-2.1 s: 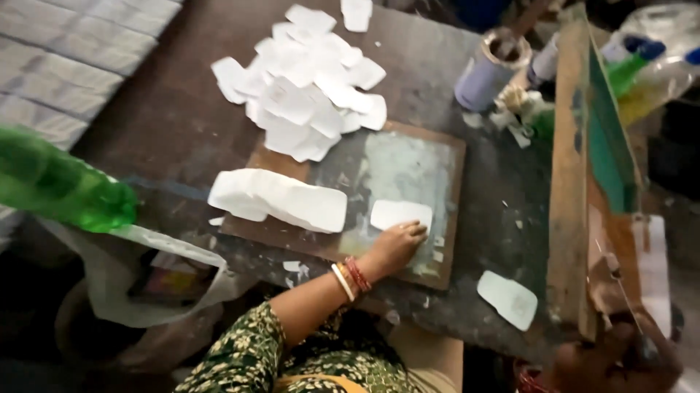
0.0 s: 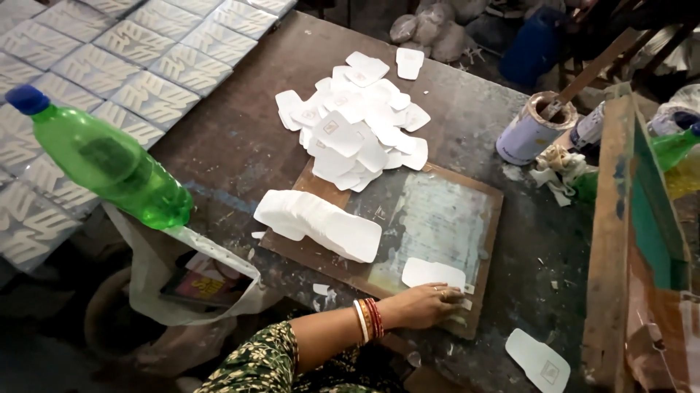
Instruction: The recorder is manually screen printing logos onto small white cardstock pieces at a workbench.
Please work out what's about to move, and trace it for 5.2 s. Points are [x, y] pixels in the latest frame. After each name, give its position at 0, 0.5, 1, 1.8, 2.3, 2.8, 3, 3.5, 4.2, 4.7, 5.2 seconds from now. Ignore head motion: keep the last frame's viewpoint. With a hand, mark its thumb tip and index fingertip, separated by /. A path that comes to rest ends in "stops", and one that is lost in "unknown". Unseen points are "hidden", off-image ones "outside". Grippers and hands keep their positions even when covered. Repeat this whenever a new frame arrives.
wooden screen printing frame with green mesh: hidden hidden [576, 274] [543, 275] [612, 260] [624, 254] [631, 251] [620, 268] [563, 274] [540, 271] [569, 257]
small ink-covered squeegee: hidden hidden [544, 345] [449, 301] [618, 357] [659, 364] [672, 370] [649, 366] [496, 325] [447, 285] [533, 324]
white cardstock piece: [433, 275] [438, 278] [426, 263] [426, 263] [439, 277] hidden hidden hidden hidden hidden hidden
white cardstock piece: [352, 237] [352, 237] [352, 237] [352, 237] [352, 237] [352, 237] [357, 233] [433, 264] [426, 259] [426, 259] [435, 275]
left hand: [450, 318]/[464, 308] [454, 316]/[465, 309] [448, 325]/[454, 332] [411, 328]/[392, 313] [424, 273]/[417, 252] [374, 232]/[373, 215] [374, 259]/[372, 252] [442, 300]/[452, 294] [428, 343]/[428, 340] [413, 327]/[392, 314] [423, 278]/[416, 250]

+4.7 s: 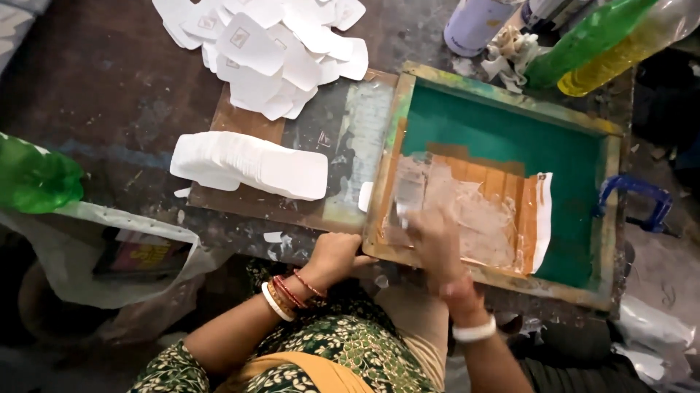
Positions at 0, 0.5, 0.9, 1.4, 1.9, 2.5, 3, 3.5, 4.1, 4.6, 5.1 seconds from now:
wooden screen printing frame with green mesh: [495, 186] [527, 173] [551, 171] [553, 162] [568, 172] [536, 165] [498, 188] [515, 169] [549, 166] [566, 168] [544, 161]
small ink-covered squeegee: [405, 216] [492, 249] [536, 263] [559, 254] [579, 264] [504, 250] [406, 195] [476, 244] [549, 254] [582, 263] [511, 252]
white cardstock piece: [365, 196] [390, 214] [311, 56] [266, 40] [266, 40] [266, 40] [266, 40] [266, 40] hidden hidden hidden
white cardstock piece: [296, 175] [296, 175] [296, 175] [328, 204] [392, 197] [380, 203] [380, 203] [384, 209] [273, 52] [274, 58] [274, 58]
white cardstock piece: hidden hidden hidden [303, 191] [316, 189] [316, 189] [316, 189] [316, 189] [336, 202] [391, 199] [374, 204]
left hand: [376, 263]/[353, 254] [379, 214]/[368, 186] [321, 145]/[304, 136] [349, 215]/[348, 210] [406, 229]/[414, 221] [401, 275]/[405, 278] [373, 264]/[352, 255] [391, 229]/[382, 213] [337, 188]/[334, 181] [406, 235]/[416, 221] [406, 274]/[417, 266]
right hand: [410, 229]/[404, 216] [498, 264]/[510, 259] [537, 289]/[550, 279] [559, 285]/[569, 283] [580, 294]/[595, 293] [509, 267]/[519, 257] [409, 209]/[405, 198] [478, 259]/[486, 256] [554, 288]/[566, 282] [581, 297]/[596, 291] [515, 268]/[523, 263]

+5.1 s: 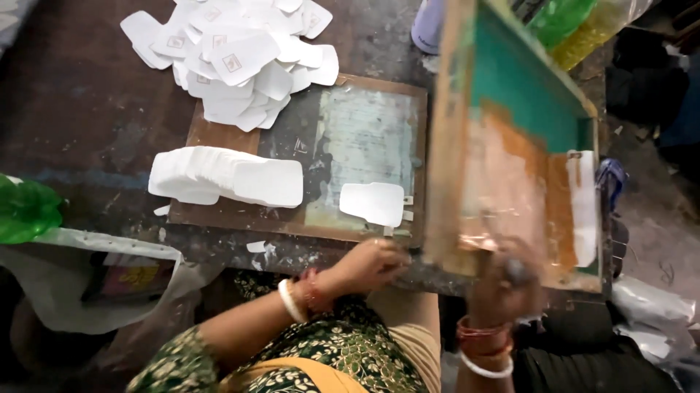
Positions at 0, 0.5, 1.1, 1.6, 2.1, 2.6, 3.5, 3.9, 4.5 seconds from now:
wooden screen printing frame with green mesh: [514, 142] [473, 175] [468, 174] [488, 161] [510, 149] [517, 142] [478, 164] [463, 177] [486, 154]
small ink-covered squeegee: [490, 235] [391, 231] [391, 232] [469, 232] [528, 242] [536, 235] [430, 237] [385, 183] [470, 231]
white cardstock piece: [372, 203] [372, 203] [372, 203] [371, 207] [227, 30] stops
white cardstock piece: [269, 182] [269, 182] [269, 182] [269, 182] [267, 189] [354, 199] [362, 205] [364, 207] [368, 210]
left hand: [393, 266]/[404, 257] [369, 263]/[344, 257] [370, 265]/[345, 258] [351, 189]/[348, 182] [301, 215]/[298, 202] [380, 218]/[383, 209] [368, 251]/[376, 256] [358, 262]/[337, 253] [365, 209]/[361, 189]
right hand: [494, 250]/[503, 244] [401, 229]/[405, 223] [400, 253]/[392, 237] [480, 250]/[487, 245] [533, 267]/[543, 261] [543, 263]/[556, 256] [441, 246]/[444, 236] [389, 200]/[384, 189] [479, 249]/[489, 244]

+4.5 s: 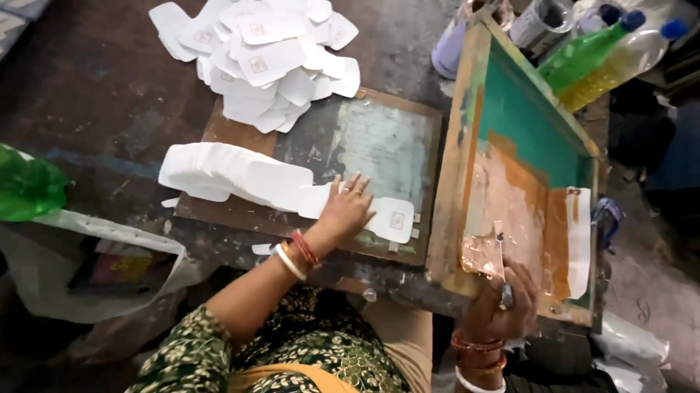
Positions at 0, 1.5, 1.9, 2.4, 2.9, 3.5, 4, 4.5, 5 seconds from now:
wooden screen printing frame with green mesh: [516, 180] [488, 191] [482, 201] [514, 182] [543, 172] [547, 172] [557, 176] [564, 175] [485, 197]
small ink-covered squeegee: [490, 254] [409, 248] [399, 208] [486, 259] [553, 269] [563, 270] [571, 275] [572, 271] [410, 223]
white cardstock piece: [384, 218] [304, 90] stops
white cardstock piece: [318, 202] [318, 202] [318, 202] [380, 218] [301, 39] [277, 24] stops
white cardstock piece: [280, 182] [280, 182] [280, 182] [280, 182] [280, 182] [280, 186] [360, 209] [383, 211] [361, 207]
left hand: [378, 216]/[377, 197] [378, 277]/[364, 268] [365, 275]/[342, 267] [387, 251]/[387, 225] [294, 125]/[279, 108] [321, 217]/[326, 196] [372, 236]/[383, 226] [397, 246]/[408, 240] [367, 270]/[346, 262]
right hand: [497, 274]/[508, 270] [422, 254]/[427, 244] [404, 223]/[398, 212] [486, 271]/[496, 267] [550, 300]/[560, 296] [561, 304]/[573, 300] [576, 311]/[589, 309] [576, 307]/[586, 304] [411, 223]/[413, 216]

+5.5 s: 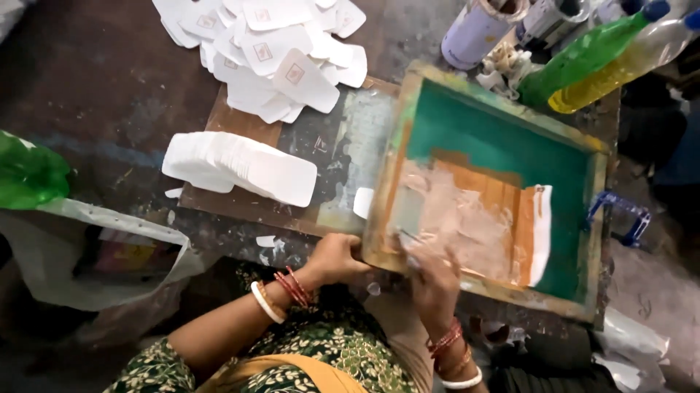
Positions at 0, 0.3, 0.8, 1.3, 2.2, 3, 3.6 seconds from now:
wooden screen printing frame with green mesh: [489, 194] [531, 176] [545, 170] [567, 169] [566, 176] [485, 191] [512, 177]
small ink-covered squeegee: [407, 242] [502, 258] [543, 267] [572, 272] [577, 270] [404, 182] [480, 250]
white cardstock piece: [363, 203] [386, 214] outside hidden hidden hidden hidden
white cardstock piece: [284, 179] [284, 179] [284, 177] [283, 175] [382, 207] [357, 201] [382, 212]
left hand: [376, 275]/[357, 262] [376, 219]/[375, 198] [313, 173]/[303, 163] [317, 218]/[321, 193] [396, 240]/[407, 231] [365, 265]/[344, 250] [367, 213]/[364, 188]
right hand: [412, 265]/[413, 252] [511, 279]/[521, 272] [544, 295]/[553, 289] [576, 308]/[590, 300] [580, 305]/[594, 300] [405, 197]/[399, 186] [490, 269]/[499, 264]

